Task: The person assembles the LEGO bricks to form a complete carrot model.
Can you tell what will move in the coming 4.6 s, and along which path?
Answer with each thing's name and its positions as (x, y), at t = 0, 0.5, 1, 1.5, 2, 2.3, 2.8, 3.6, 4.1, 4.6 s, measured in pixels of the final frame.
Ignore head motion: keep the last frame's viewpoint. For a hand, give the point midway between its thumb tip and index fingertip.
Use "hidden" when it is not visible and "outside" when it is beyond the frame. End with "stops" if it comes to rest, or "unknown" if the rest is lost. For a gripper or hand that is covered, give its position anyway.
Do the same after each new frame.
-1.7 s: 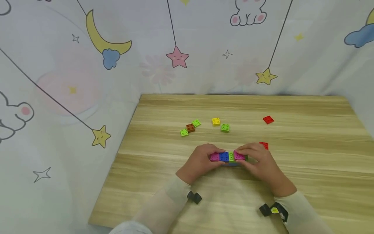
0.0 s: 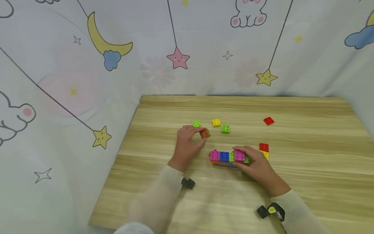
brown square LEGO brick: (205, 133) (227, 155) stops
left hand: (202, 134) (225, 156) (226, 157) (226, 158) (226, 157) (226, 159) (226, 159) (209, 129) (212, 123) (212, 129)

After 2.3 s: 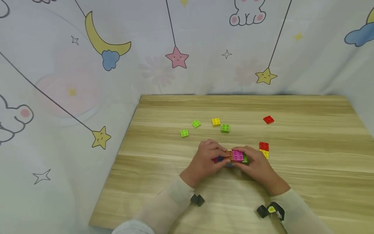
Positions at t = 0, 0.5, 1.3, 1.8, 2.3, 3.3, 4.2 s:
yellow square LEGO piece: (216, 122) (216, 122) (216, 122) (217, 122) (216, 127) (219, 154) (220, 155)
left hand: (226, 159) (226, 158) (209, 128) (212, 122) (211, 128) (214, 158) (216, 159)

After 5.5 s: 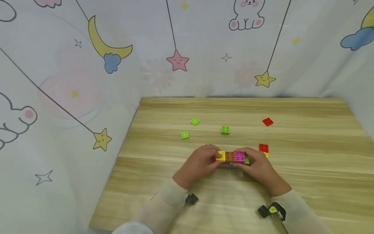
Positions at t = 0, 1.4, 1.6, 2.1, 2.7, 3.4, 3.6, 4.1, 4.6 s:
lime green square LEGO brick: (226, 130) (226, 130) (226, 130) (227, 130) (241, 140) (234, 153) stops
red square LEGO plate: (264, 148) (267, 138) stops
yellow square LEGO plate: (266, 155) (267, 143) (264, 143) stops
right hand: (230, 158) (230, 127) (223, 127) (223, 130) (237, 142) (229, 154) stops

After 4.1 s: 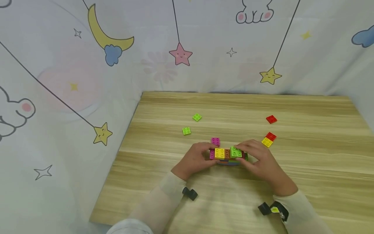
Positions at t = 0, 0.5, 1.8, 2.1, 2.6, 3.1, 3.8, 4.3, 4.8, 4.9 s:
pink square LEGO brick: (216, 142) (216, 142) (216, 142) (216, 142) (216, 142) (215, 135) (226, 150) stops
left hand: (215, 156) (216, 156) (216, 157) (217, 156) (211, 141) (212, 137) (223, 151) stops

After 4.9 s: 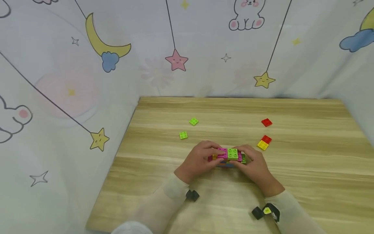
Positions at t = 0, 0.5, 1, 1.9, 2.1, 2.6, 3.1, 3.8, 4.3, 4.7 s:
red square LEGO plate: (266, 139) (266, 139) (266, 139) (266, 139) (266, 140) (272, 138) (240, 153) stops
right hand: (227, 155) (227, 155) (227, 155) (265, 136) (262, 137) (263, 138) (236, 153) (232, 154) stops

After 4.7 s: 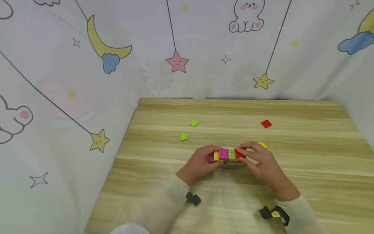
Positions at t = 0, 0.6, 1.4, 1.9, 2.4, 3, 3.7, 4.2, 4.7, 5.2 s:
lime green square LEGO plate: (183, 136) (183, 136) (183, 136) (183, 136) (184, 137) (217, 149) (219, 152) stops
left hand: (220, 156) (220, 157) (220, 157) (188, 134) (181, 137) (213, 150) (215, 155) (215, 156) (217, 154) (218, 154)

